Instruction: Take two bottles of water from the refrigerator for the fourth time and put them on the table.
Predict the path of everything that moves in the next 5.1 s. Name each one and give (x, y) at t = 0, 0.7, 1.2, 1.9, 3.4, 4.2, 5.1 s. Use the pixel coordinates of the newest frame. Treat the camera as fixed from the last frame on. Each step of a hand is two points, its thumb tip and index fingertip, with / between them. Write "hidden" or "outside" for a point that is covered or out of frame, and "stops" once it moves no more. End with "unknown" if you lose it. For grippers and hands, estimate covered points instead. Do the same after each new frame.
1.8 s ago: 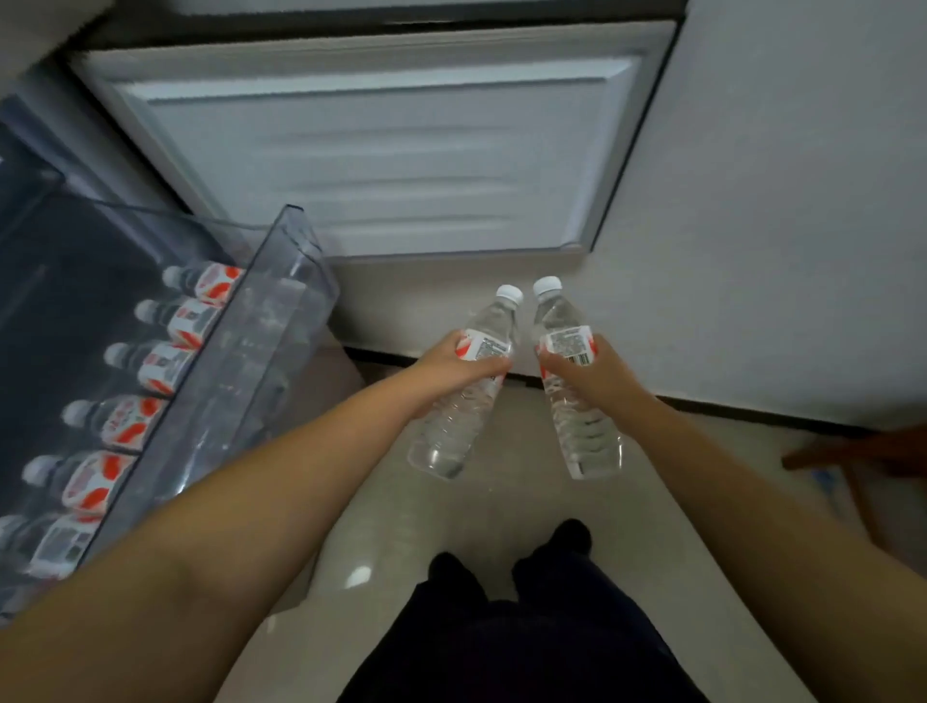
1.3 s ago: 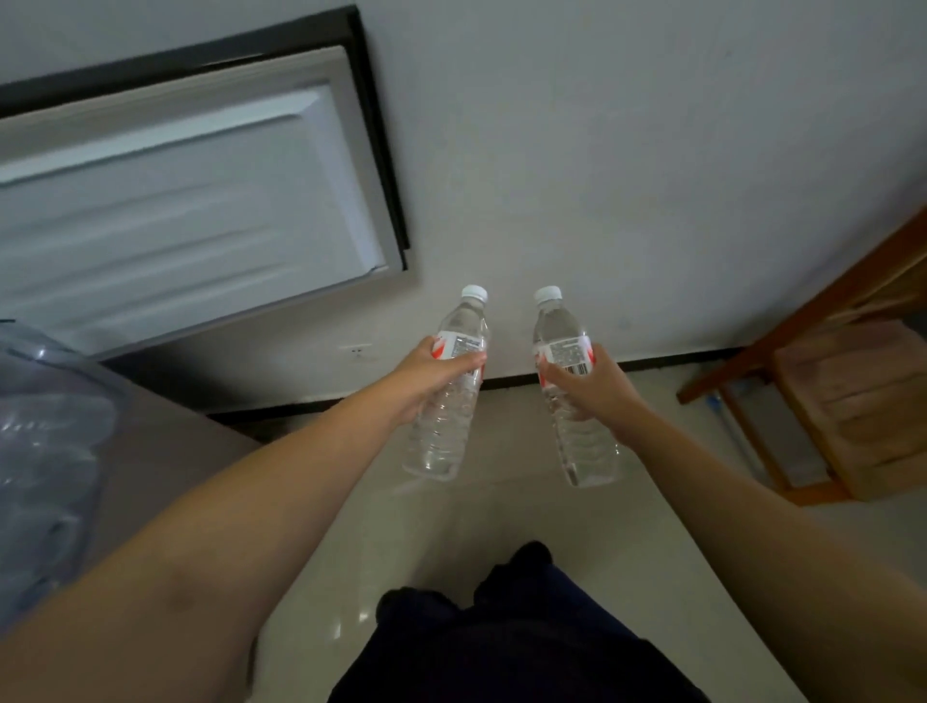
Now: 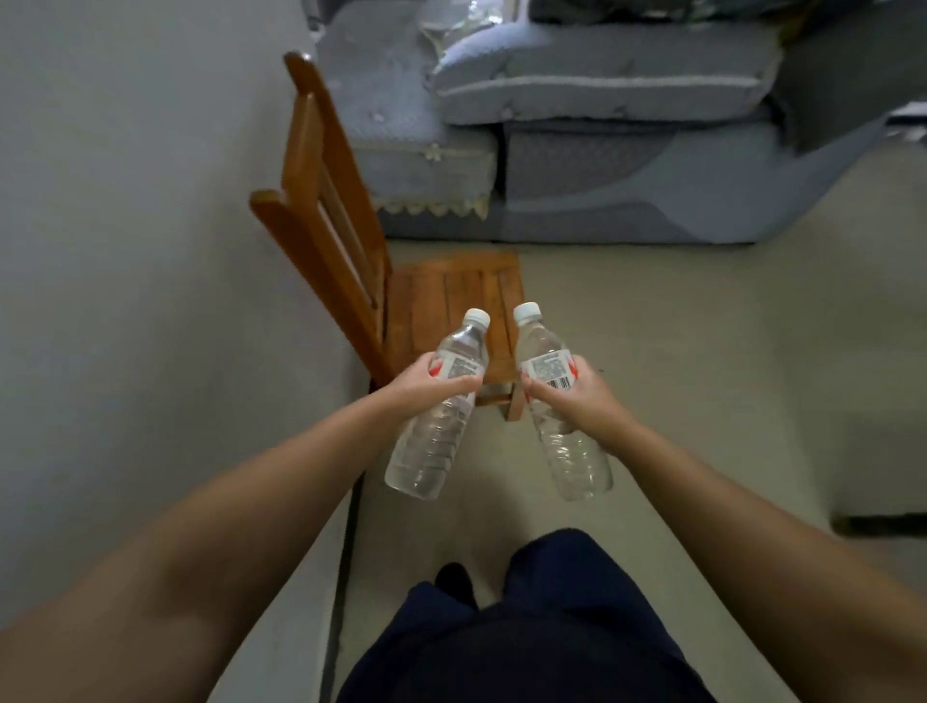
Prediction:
clear water bottle with red and white label: (440, 409) (655, 287) (750, 216) (902, 191) outside outside outside
clear water bottle with red and white label: (561, 406) (730, 355) (800, 324) (898, 342) outside outside outside
left hand: (484, 379)/(456, 362) (719, 255)/(692, 252) (817, 192)/(799, 199) outside outside outside outside
right hand: (523, 383)/(543, 364) (757, 265)/(769, 270) (853, 204)/(868, 219) outside outside outside outside

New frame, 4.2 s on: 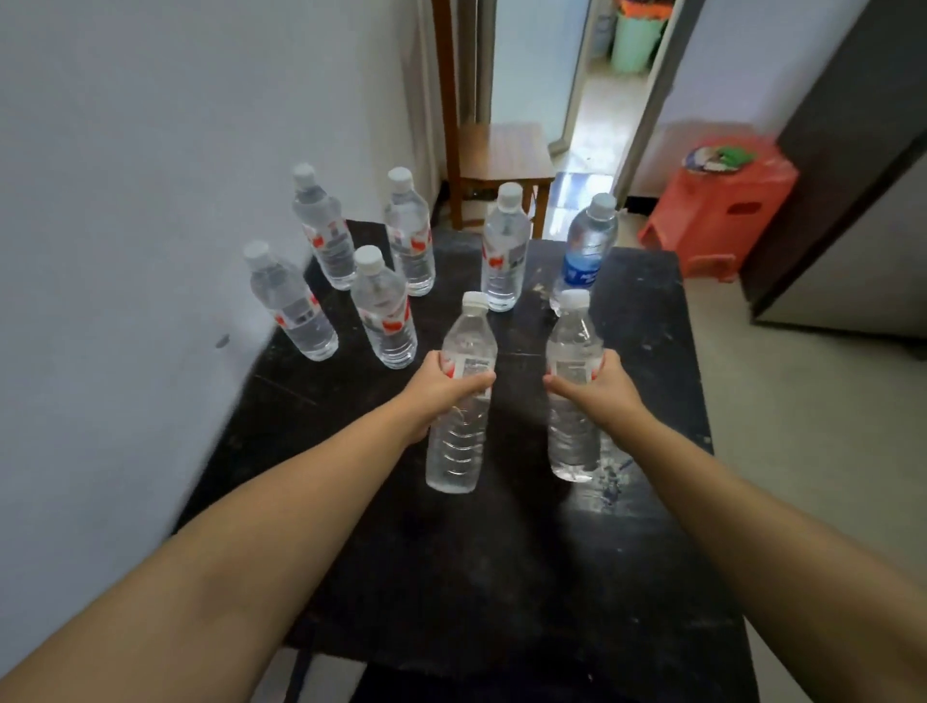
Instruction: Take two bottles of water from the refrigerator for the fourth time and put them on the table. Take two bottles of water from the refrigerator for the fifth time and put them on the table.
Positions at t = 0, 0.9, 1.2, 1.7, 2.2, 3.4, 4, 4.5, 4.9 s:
clear water bottle with red and white label: (463, 397) (499, 333) (499, 327) (507, 318) (507, 318) hidden hidden hidden hidden
clear water bottle with red and white label: (574, 388) (600, 360) (593, 351) (594, 326) (594, 326) hidden hidden hidden hidden
left hand: (498, 379)/(467, 367) (520, 336)/(487, 297) (507, 354)/(464, 318) (385, 466)/(376, 472) outside outside unknown
right hand: (543, 381)/(578, 359) (566, 340)/(607, 311) (570, 362)/(614, 335) (461, 464)/(464, 451) (283, 593)/(292, 595) outside outside unknown

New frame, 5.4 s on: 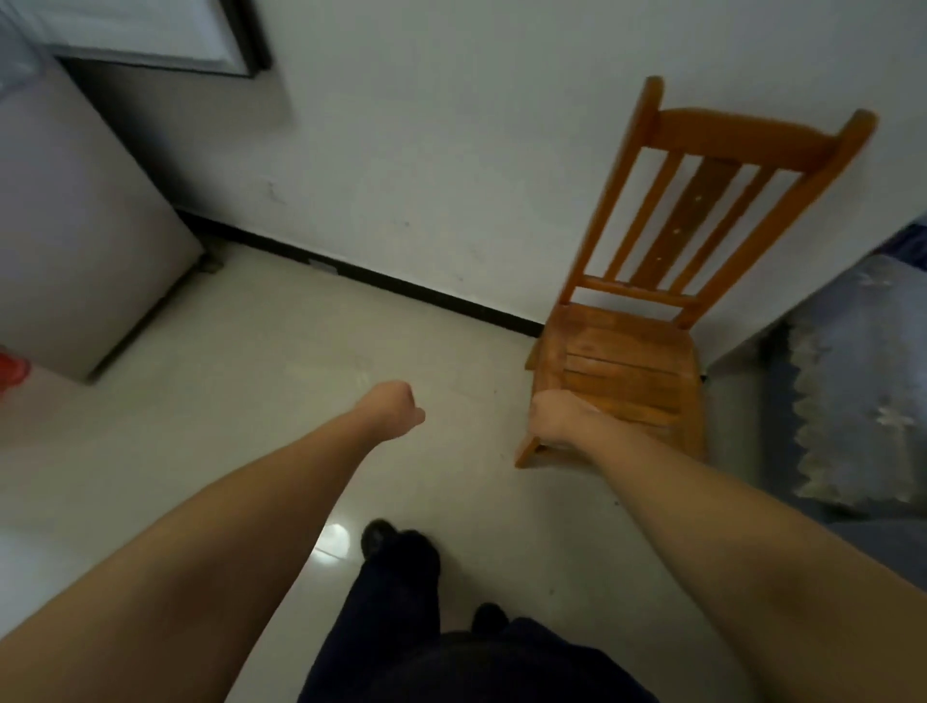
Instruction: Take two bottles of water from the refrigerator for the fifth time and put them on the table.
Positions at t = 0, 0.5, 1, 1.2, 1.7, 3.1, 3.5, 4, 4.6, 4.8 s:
left hand: (419, 408)/(405, 408) (265, 252)/(259, 256) (158, 199)/(151, 205) (110, 147)/(107, 156) (15, 98)/(17, 113) outside outside outside outside outside
right hand: (533, 424)/(536, 431) (372, 265)/(383, 272) (255, 186)/(267, 195) (203, 134)/(216, 143) (70, 72)/(77, 72) outside outside outside outside outside

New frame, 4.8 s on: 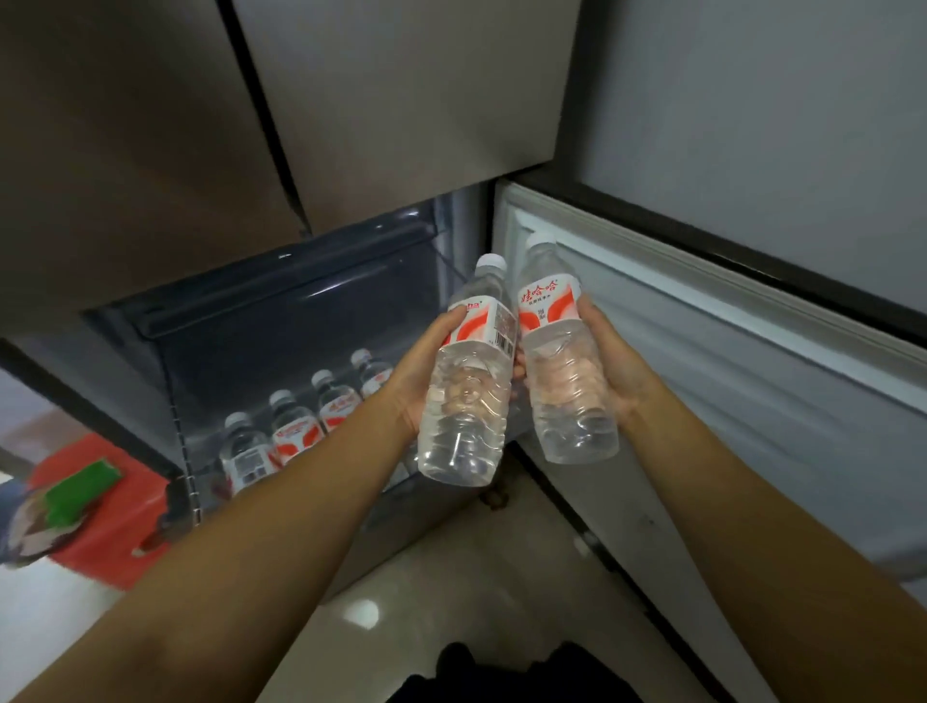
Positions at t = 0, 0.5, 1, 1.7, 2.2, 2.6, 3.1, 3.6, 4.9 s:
clear water bottle with red and white label: (471, 374) (652, 565) outside outside outside hidden hidden hidden hidden
clear water bottle with red and white label: (562, 354) (783, 618) outside outside hidden hidden hidden hidden hidden
left hand: (480, 312)/(523, 348) (728, 562)/(716, 568) outside outside unknown
right hand: (564, 295)/(512, 323) (794, 581)/(764, 582) outside unknown

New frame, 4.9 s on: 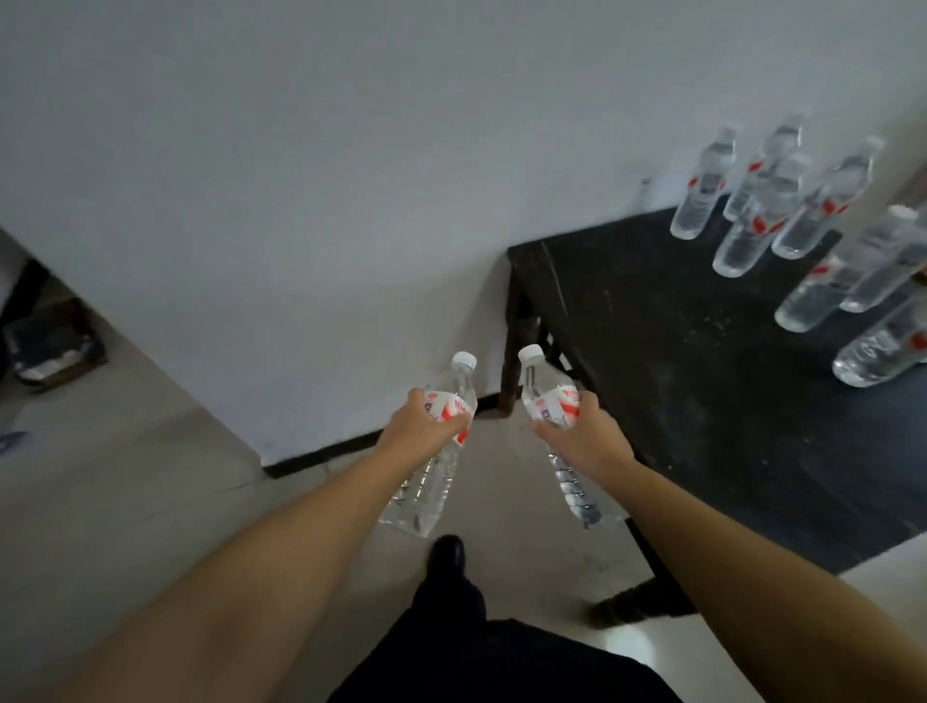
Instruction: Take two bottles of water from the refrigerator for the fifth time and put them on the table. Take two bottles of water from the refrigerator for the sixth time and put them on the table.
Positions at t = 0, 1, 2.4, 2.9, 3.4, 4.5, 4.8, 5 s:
clear water bottle with red and white label: (433, 446) (616, 259) (670, 248) (670, 248) hidden hidden hidden hidden
clear water bottle with red and white label: (566, 438) (703, 272) (705, 279) (705, 279) hidden hidden hidden hidden
left hand: (468, 411)/(433, 395) (648, 190)/(629, 174) (509, 259)/(500, 265) (372, 317)/(368, 322) (320, 419)/(317, 428) outside outside unknown
right hand: (529, 419)/(571, 398) (681, 221)/(727, 222) (575, 280)/(571, 290) (438, 303)/(438, 306) (374, 355)/(369, 358) outside outside unknown

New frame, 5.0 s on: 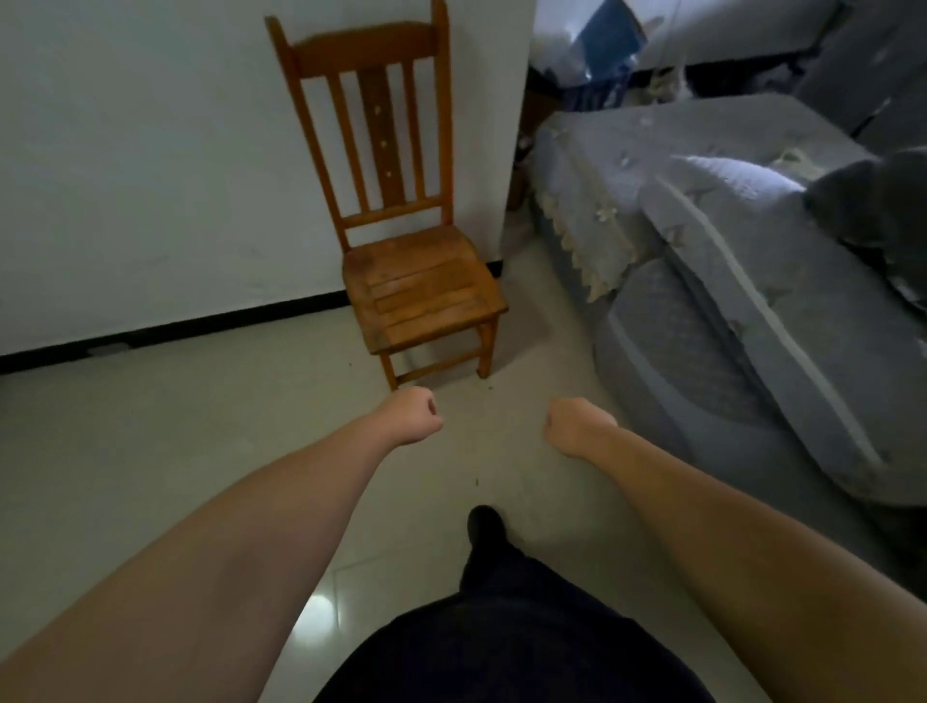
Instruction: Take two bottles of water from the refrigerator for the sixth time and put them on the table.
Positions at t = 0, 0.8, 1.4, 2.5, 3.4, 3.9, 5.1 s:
left hand: (444, 418)/(435, 418) (200, 341)/(198, 349) outside outside outside outside outside
right hand: (549, 423)/(551, 420) (284, 292)/(293, 299) (36, 274)/(55, 275) outside outside outside outside

